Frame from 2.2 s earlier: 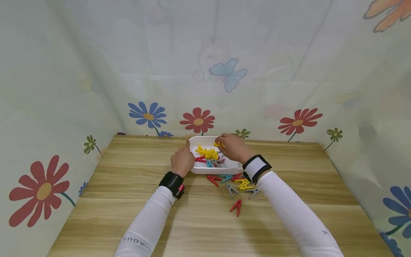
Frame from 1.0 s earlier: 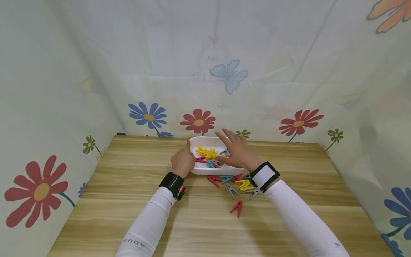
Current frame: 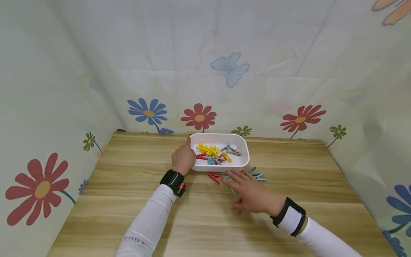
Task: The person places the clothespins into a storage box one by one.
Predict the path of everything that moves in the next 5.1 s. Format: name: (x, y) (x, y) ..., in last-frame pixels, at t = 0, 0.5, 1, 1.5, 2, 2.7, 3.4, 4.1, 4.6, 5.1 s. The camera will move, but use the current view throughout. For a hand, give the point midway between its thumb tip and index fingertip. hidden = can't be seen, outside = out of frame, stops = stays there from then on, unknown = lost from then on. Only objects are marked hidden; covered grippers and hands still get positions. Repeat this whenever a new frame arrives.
red clothespin: (240, 204) (240, 204) (236, 209) (233, 202) (233, 165) (222, 145) (217, 148) (222, 155) stops
right hand: (228, 191) (231, 203) (235, 205) (233, 198) (234, 166) (221, 146) (218, 148) (215, 151) (221, 168) (230, 195)

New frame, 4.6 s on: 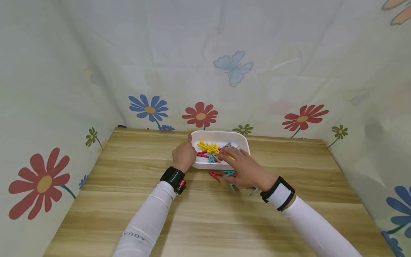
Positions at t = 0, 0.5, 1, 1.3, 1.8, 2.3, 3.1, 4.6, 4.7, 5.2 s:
gray clothespin: (232, 186) (232, 185) (231, 184) (231, 185) (233, 187) (233, 175) (228, 147) (217, 147) stops
right hand: (223, 166) (231, 193) (235, 195) (235, 194) (236, 196) (237, 179) (231, 147) (220, 150) (223, 154) (234, 178)

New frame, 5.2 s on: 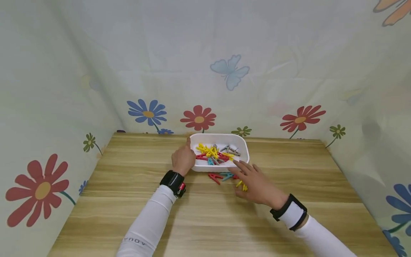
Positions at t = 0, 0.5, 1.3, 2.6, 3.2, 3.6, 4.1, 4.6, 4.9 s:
gray clothespin: hidden hidden (250, 188) (237, 184) (235, 156) (226, 146) (223, 145) (226, 147) (226, 147)
right hand: (233, 180) (244, 192) (250, 189) (236, 184) (232, 157) (225, 146) (221, 145) (220, 142) (223, 139)

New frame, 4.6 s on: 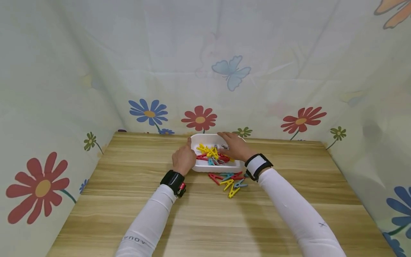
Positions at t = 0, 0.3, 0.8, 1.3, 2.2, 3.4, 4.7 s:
yellow clothespin: (233, 191) (233, 191) (233, 191) (233, 191) (233, 195) (233, 196) (233, 166)
right hand: (221, 142) (223, 139) (225, 160) (231, 189) (232, 195) (234, 194) (234, 167)

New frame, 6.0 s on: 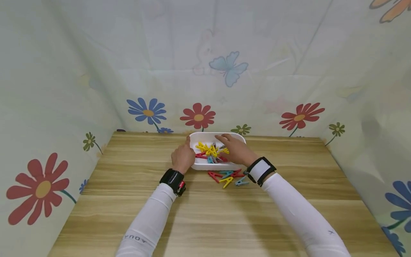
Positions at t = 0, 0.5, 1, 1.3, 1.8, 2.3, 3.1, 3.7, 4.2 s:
light blue clothespin: (241, 182) (241, 182) (241, 182) (241, 182) (237, 188) (235, 192) (225, 149) (220, 147) (220, 147)
right hand: (220, 145) (222, 156) (228, 181) (238, 184) (240, 189) (239, 189) (226, 149) (218, 145) (217, 143)

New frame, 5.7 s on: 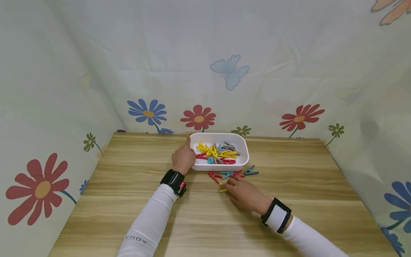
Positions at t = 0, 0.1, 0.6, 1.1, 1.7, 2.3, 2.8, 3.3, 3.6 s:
yellow clothespin: (223, 188) (223, 189) (227, 185) (229, 159) (225, 145) (220, 148) (226, 152) stops
right hand: (227, 191) (228, 191) (230, 187) (231, 160) (226, 145) (221, 147) (216, 147) (218, 164) (217, 183)

